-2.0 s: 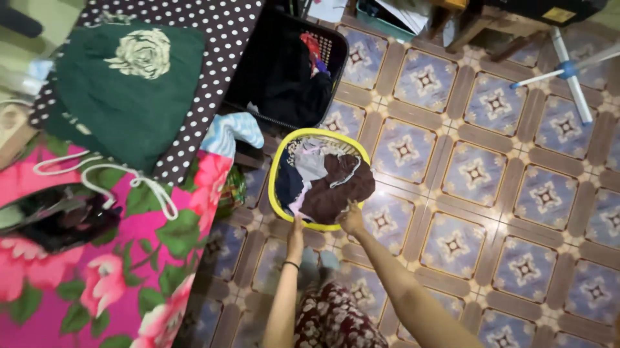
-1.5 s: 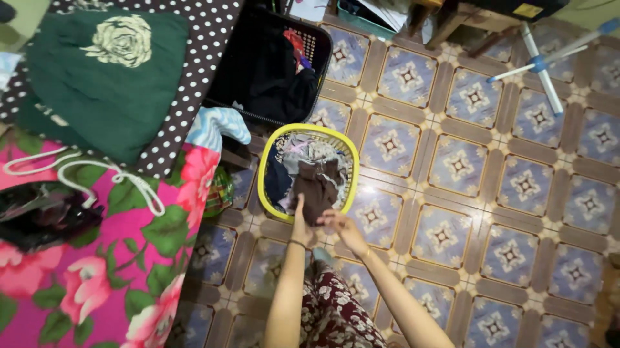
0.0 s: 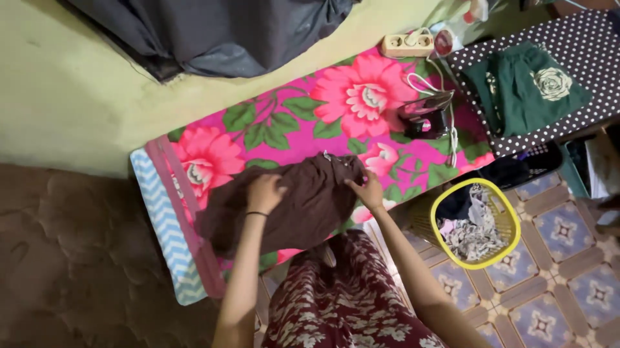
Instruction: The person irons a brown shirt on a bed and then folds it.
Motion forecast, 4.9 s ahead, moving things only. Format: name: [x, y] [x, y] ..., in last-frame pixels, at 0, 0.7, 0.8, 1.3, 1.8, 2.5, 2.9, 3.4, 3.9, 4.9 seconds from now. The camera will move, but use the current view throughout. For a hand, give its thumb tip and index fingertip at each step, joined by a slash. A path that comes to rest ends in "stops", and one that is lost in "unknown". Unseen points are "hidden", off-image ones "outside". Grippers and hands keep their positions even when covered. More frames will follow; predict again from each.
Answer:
brown shirt with white trim: [289, 205] [268, 203] [266, 204] [264, 205] [262, 205] [258, 209] [286, 186] [309, 198] [302, 204] [305, 195]
left hand: [285, 187]/[281, 177] [339, 165]/[335, 155] [335, 167]/[333, 157] [294, 168]/[293, 160] [299, 163]/[300, 145] [234, 210]/[205, 195] [220, 207]/[221, 203] [297, 180]/[308, 159] [322, 173]/[322, 162] [320, 169]/[305, 157]
right hand: [347, 181]/[360, 170] [354, 168]/[377, 131] [342, 170]/[350, 160] [347, 166]/[344, 167] [298, 179]/[301, 171] [290, 182]/[294, 178] [341, 133]/[334, 136] [345, 168]/[339, 165] [325, 183]/[329, 175] [347, 155]/[358, 159]

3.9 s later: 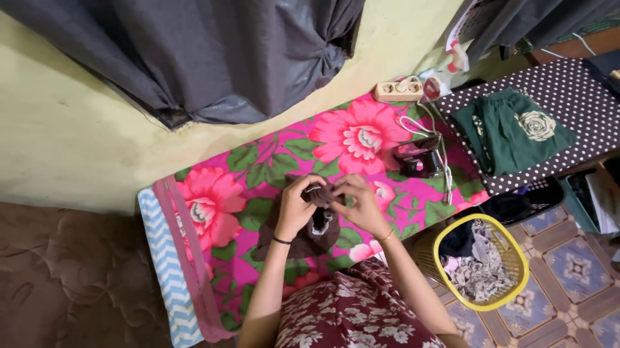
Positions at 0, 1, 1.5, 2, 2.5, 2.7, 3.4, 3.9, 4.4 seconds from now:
brown shirt with white trim: [310, 224] [312, 217] [317, 208] [311, 212] [317, 204] [344, 224] [322, 190] [325, 189] [337, 193]
left hand: [327, 194]/[327, 183] [326, 192]/[311, 182] [303, 183]/[308, 170] [303, 194]/[304, 166] [268, 208]/[261, 198] [264, 237]/[273, 214] [281, 222]/[270, 220] [265, 217]/[270, 221] [314, 222]/[308, 223]
right hand: [330, 204]/[334, 196] [349, 178]/[360, 181] [369, 174]/[379, 160] [366, 173]/[364, 169] [390, 176]/[393, 166] [444, 234]/[451, 229] [371, 195]/[374, 198] [393, 192]/[396, 195] [377, 207]/[382, 207]

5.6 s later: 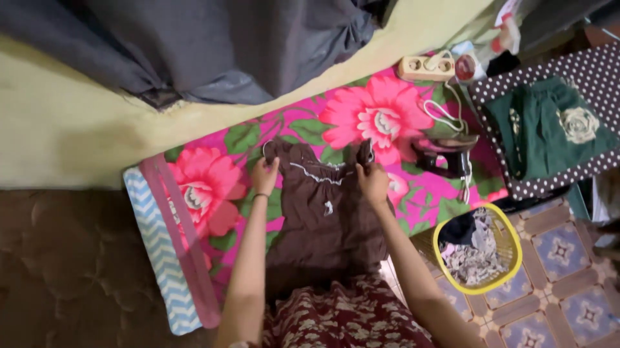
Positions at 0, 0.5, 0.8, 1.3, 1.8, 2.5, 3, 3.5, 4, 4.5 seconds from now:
black electric iron: [444, 156] [444, 156] [444, 156] [444, 156] [444, 156] [429, 141] [371, 147] [370, 133] [376, 132] [382, 137]
left hand: [278, 157]/[270, 158] [238, 139]/[233, 141] [256, 143]/[251, 144] [346, 138]/[342, 148] [346, 144]/[330, 143] [333, 142]/[327, 134] [330, 141]/[322, 130] [325, 136]/[316, 131] stops
right hand: [358, 166]/[367, 166] [384, 132]/[379, 133] [368, 132]/[373, 127] [370, 136]/[368, 128] [370, 145]/[373, 130] [425, 165]/[434, 163] [357, 152]/[374, 158] [354, 133]/[371, 139] [364, 131]/[381, 136] [375, 132]/[391, 138]

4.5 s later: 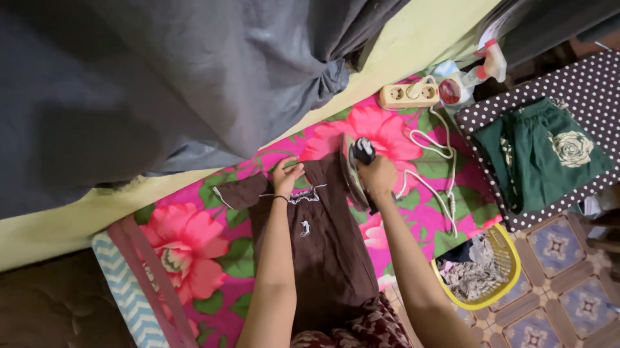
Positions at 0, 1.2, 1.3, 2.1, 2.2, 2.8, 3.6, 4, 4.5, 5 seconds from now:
brown shirt with white trim: [314, 246] [317, 251] [317, 251] [311, 258] [313, 261] [311, 272] [308, 271] [303, 271] [300, 270] [294, 272]
black electric iron: [362, 170] [352, 184] [363, 183] [392, 191] [392, 191] [395, 187] [285, 213] [266, 214] [260, 212] [245, 212]
left hand: [302, 164]/[294, 156] [300, 213]/[288, 192] [301, 213]/[289, 193] [269, 245]/[254, 239] [274, 249]/[266, 246] [248, 208]/[245, 207] [243, 216]/[242, 218] [244, 218]/[243, 219] [234, 206]/[234, 202] [207, 216]/[227, 236]
right hand: [355, 163]/[372, 166] [342, 182]/[358, 182] [350, 177]/[368, 179] [355, 239]/[364, 225] [365, 246]/[361, 235] [385, 177]/[403, 173] [270, 207]/[287, 208] [245, 213]/[267, 211] [241, 213]/[262, 208] [225, 217]/[246, 208]

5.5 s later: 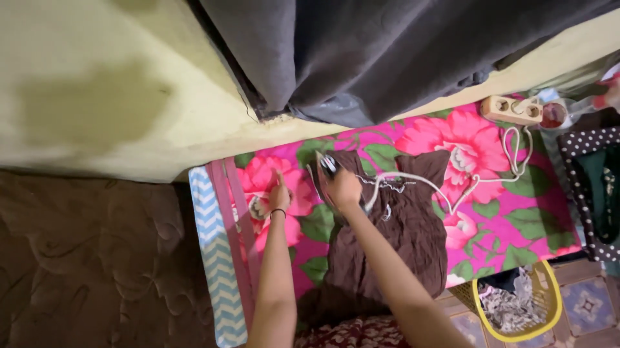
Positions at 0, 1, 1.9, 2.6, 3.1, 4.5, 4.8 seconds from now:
brown shirt with white trim: [387, 240] [387, 240] [404, 251] [376, 244] [373, 228] [401, 236] [418, 241]
black electric iron: [336, 182] [365, 208] [531, 187] [525, 195] stops
left hand: [277, 171]/[294, 199] [282, 169]/[296, 195] [343, 195]/[323, 197] [314, 171]/[306, 174] [302, 162]/[298, 170] [339, 279]/[337, 276] [325, 237]/[322, 234]
right hand: [321, 177]/[337, 181] [347, 200]/[365, 205] [503, 184]/[506, 188] [399, 184]/[402, 180] [404, 159]/[416, 155] [443, 278]/[444, 276] [469, 260]/[465, 260]

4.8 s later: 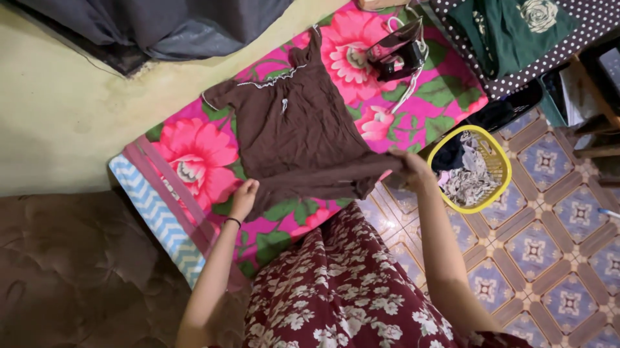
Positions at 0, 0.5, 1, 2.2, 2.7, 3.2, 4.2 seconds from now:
brown shirt with white trim: [300, 135] [303, 138] [304, 143] [302, 162] [294, 162] [290, 164] [296, 161]
black electric iron: [397, 52] [397, 52] [397, 52] [397, 52] [397, 52] [397, 52] [332, 122]
left hand: [258, 181]/[259, 182] [268, 200]/[258, 193] [241, 220]/[231, 211] [253, 181]/[241, 182] [241, 125]/[227, 130] [226, 125]/[213, 127] [289, 185]/[265, 141]
right hand: [388, 152]/[388, 155] [361, 177]/[385, 168] [424, 171]/[420, 165] [398, 167]/[401, 163] [317, 103]/[322, 100] [324, 98]/[329, 94] [327, 124]/[346, 127]

